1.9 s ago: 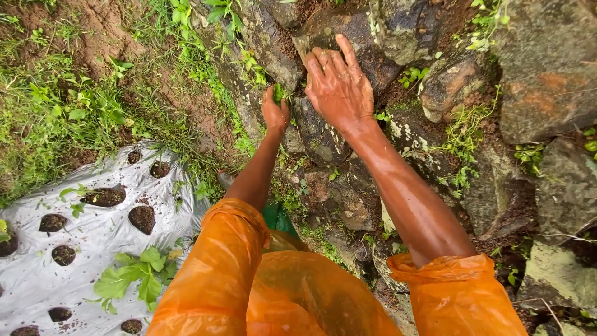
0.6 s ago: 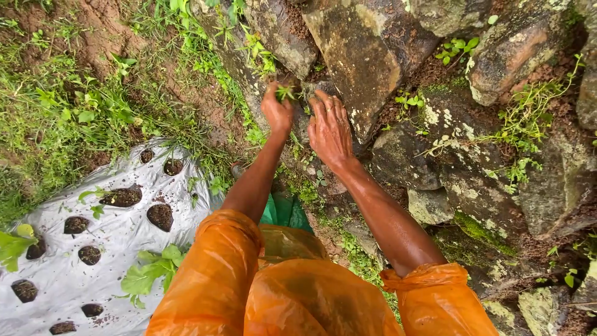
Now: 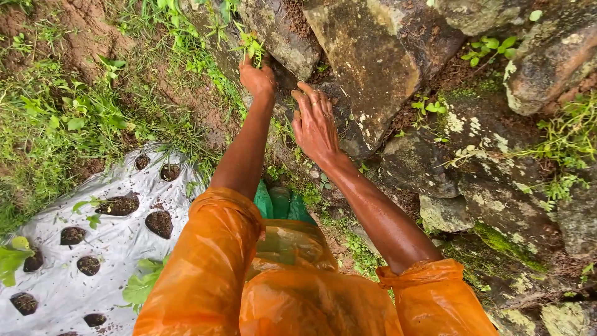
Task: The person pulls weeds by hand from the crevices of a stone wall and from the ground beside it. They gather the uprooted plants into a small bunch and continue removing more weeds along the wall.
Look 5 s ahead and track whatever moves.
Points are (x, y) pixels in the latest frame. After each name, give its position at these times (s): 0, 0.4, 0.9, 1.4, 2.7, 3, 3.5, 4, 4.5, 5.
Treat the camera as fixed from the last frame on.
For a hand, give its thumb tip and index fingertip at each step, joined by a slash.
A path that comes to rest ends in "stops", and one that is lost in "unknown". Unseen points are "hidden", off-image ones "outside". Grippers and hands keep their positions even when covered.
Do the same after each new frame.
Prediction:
bunch of green weeds: (252, 54) (246, 75) (254, 80) (295, 101) (214, 270) (218, 283) (215, 281) (224, 268) (230, 283) (230, 283)
left hand: (255, 71)/(245, 55) (258, 83)/(235, 76) (261, 78)/(250, 76) (295, 113)/(289, 96) (223, 271)/(204, 237) (217, 286)/(212, 245) (231, 306)/(204, 271) (235, 281)/(212, 252) (250, 299)/(215, 271) (244, 279)/(217, 252)
right hand: (298, 111)/(296, 91) (299, 112)/(296, 93) (315, 114)/(309, 101) (315, 119)/(308, 106) (202, 280)/(216, 243) (213, 283)/(210, 257) (232, 261)/(219, 250) (238, 254)/(233, 248) (230, 276)/(242, 233) (231, 296)/(226, 248)

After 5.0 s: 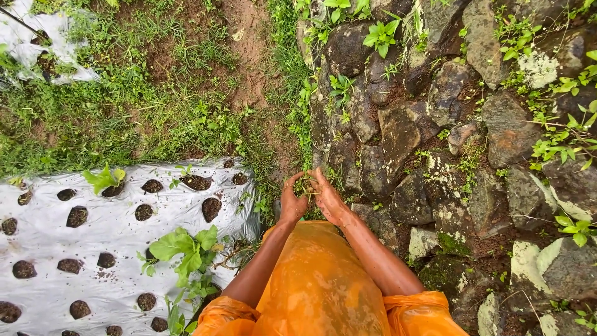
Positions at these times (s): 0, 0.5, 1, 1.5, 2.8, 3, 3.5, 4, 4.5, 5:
bunch of green weeds: (303, 186) (299, 185) (280, 171) (228, 100) outside outside outside outside outside (382, 3)
left hand: (305, 194)/(303, 172) (306, 188)/(301, 175) (288, 169)/(282, 159) (243, 101)/(219, 103) (420, 2)/(413, 3) (414, 4)/(404, 7) (408, 3)/outside outside outside (384, 9)/outside
right hand: (320, 166)/(308, 171) (321, 168)/(306, 172) (309, 159)/(301, 163) (351, 98)/(354, 94) (420, 23)/(432, 9) (420, 23)/(432, 9) (419, 26)/(430, 10) (422, 19)/(435, 3) stops

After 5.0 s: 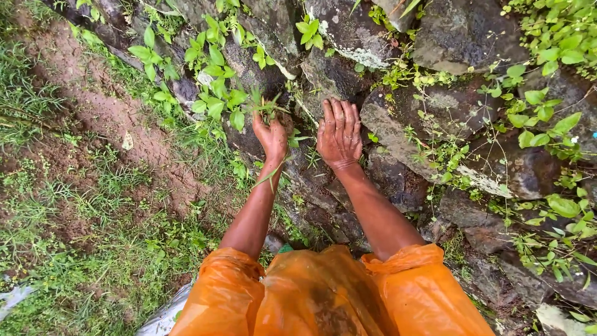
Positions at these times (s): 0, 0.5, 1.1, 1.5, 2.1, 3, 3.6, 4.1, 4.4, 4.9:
bunch of green weeds: (268, 107) (280, 83) (255, 52) (277, 86) (284, 54) (332, 165) (440, 144) (348, 132) (401, 121) (463, 197)
left hand: (275, 114)/(266, 99) (297, 89)/(287, 88) (267, 67)/(241, 47) (288, 105)/(268, 92) (296, 58)/(291, 52) (344, 174)/(326, 158) (409, 146)/(448, 122) (357, 145)/(335, 129) (394, 134)/(402, 124) (445, 204)/(463, 183)
right hand: (324, 119)/(326, 100) (324, 118)/(327, 100) (323, 120)/(326, 102) (323, 119)/(326, 100) (322, 121)/(326, 100) (400, 186)/(396, 173) (459, 163)/(476, 146) (458, 168)/(476, 149) (452, 159)/(475, 141) (472, 247)/(494, 237)

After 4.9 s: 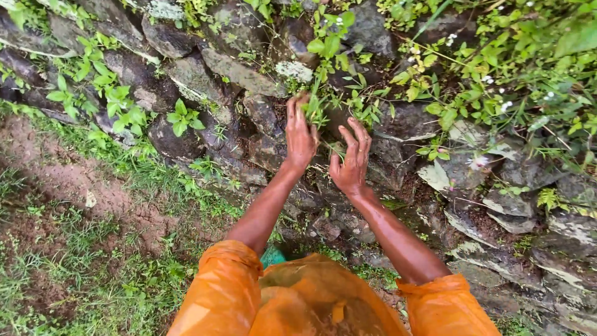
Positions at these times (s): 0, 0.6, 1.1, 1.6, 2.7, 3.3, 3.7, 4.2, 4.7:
bunch of green weeds: (315, 110) (352, 129) (298, 93) (254, 105) (203, 31) (203, 38) (161, 145) (205, 126) (199, 125)
left hand: (308, 122)/(306, 96) (342, 140)/(341, 116) (307, 114)/(295, 93) (269, 115)/(265, 107) (186, 44)/(200, 40) (215, 61)/(206, 51) (174, 144)/(171, 149) (198, 134)/(194, 119) (212, 126)/(186, 128)
right hand: (339, 147)/(339, 127) (360, 158)/(365, 144) (364, 169)/(366, 154) (326, 161)/(325, 146) (222, 36)/(223, 10) (220, 37)/(222, 10) (212, 41)/(220, 11) (210, 113)/(192, 104) (201, 115)/(189, 106)

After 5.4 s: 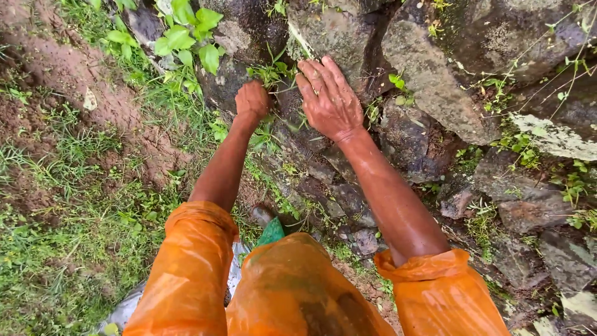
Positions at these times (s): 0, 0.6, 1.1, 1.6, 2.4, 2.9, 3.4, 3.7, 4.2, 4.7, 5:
bunch of green weeds: (268, 76) (308, 117) (253, 92) (261, 74) (235, 123) (275, 146) (276, 141) (267, 144) (265, 126) (242, 139) (206, 195)
left hand: (264, 98)/(264, 99) (306, 129)/(307, 90) (256, 101)/(249, 93) (267, 84)/(262, 80) (254, 122)/(243, 113) (271, 155)/(260, 131) (266, 144)/(270, 132) (271, 156)/(264, 144) (269, 138)/(243, 125) (255, 151)/(249, 146) (220, 195)/(215, 195)
right hand: (303, 93)/(297, 73) (314, 84)/(307, 68) (314, 83)/(304, 69) (312, 84)/(303, 70) (312, 80)/(309, 67) (290, 138)/(283, 124) (287, 156)/(280, 139) (289, 159)/(282, 145) (288, 159)/(283, 146) (286, 163)/(283, 148) (286, 180)/(283, 164)

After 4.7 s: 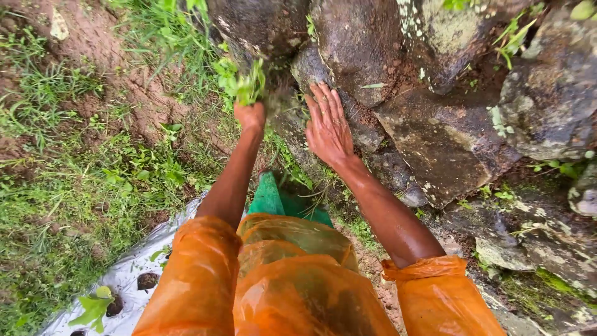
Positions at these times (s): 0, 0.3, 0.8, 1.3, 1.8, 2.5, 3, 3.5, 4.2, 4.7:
bunch of green weeds: (250, 87) (204, 155) (117, 261) (99, 306) outside outside outside outside outside outside
left hand: (266, 103)/(258, 96) (222, 157)/(214, 156) (124, 245)/(152, 250) (86, 296)/(132, 277) (3, 333)/(74, 292) (1, 333)/(69, 309) outside outside (9, 308)/(57, 285) (2, 319)/(40, 293)
right hand: (311, 121)/(308, 99) (310, 142)/(307, 121) (250, 203)/(244, 186) (107, 300)/(94, 268) outside/(43, 309) (56, 334)/(49, 284) outside outside outside (4, 333)/outside

